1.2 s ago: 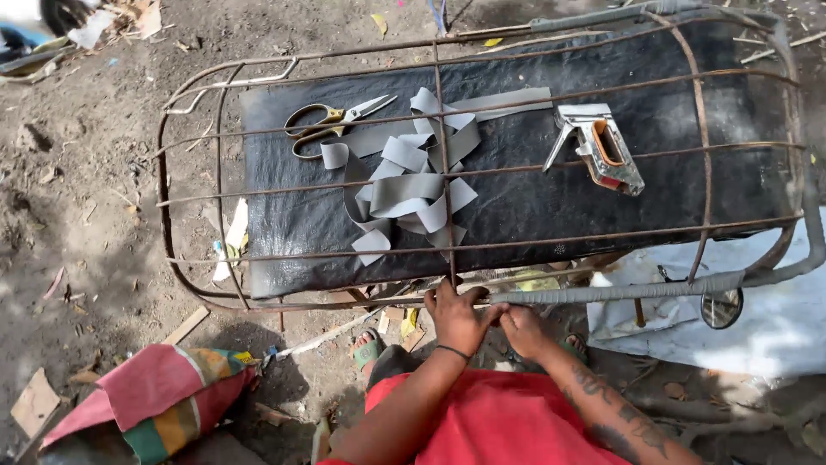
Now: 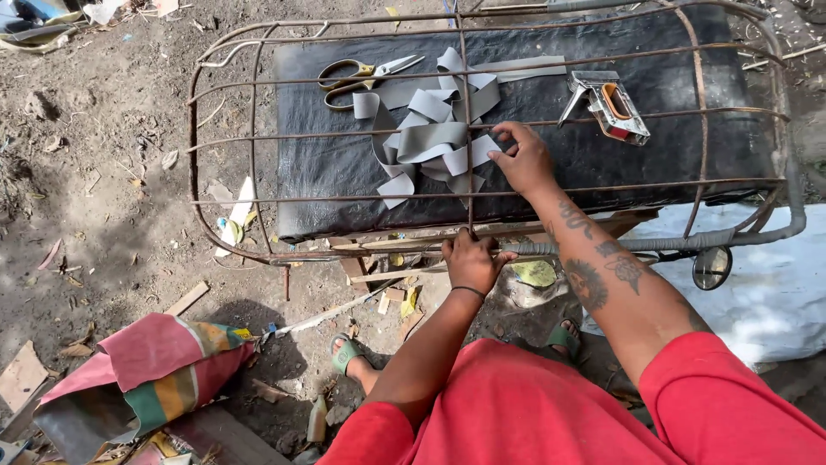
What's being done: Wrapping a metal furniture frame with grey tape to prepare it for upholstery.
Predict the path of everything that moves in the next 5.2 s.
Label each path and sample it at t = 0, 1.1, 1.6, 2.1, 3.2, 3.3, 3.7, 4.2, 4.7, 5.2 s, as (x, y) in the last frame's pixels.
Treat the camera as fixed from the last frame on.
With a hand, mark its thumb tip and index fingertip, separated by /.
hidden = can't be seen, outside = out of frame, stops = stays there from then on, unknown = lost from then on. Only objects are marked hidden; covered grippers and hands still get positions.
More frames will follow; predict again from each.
long grey tape strip: (471, 155) (525, 181) (633, 309) outside (514, 264) (513, 267) (510, 282) (489, 239) (507, 250) (508, 250)
left hand: (514, 256)/(492, 248) (514, 259)/(495, 251) (513, 264)/(492, 256) (514, 263)/(494, 254) (502, 261)/(492, 251) (500, 261)/(492, 251) (496, 261)/(492, 251) (504, 242)/(491, 249) (500, 256)/(494, 255) (496, 267)/(497, 256)
right hand: (491, 153)/(495, 130) (606, 201)/(605, 207) unknown

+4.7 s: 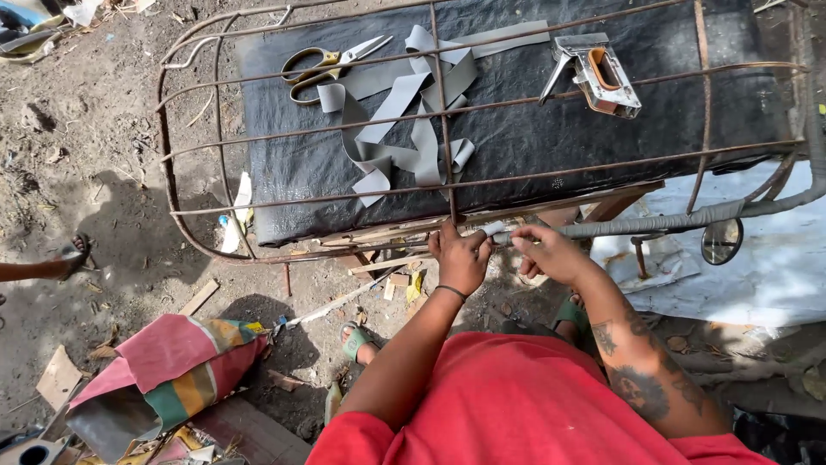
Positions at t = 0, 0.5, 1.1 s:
long grey tape strip: (498, 234) (498, 233) (565, 320)
right hand: (510, 244)/(509, 240) (503, 224)/(501, 224) (706, 436)/(702, 443)

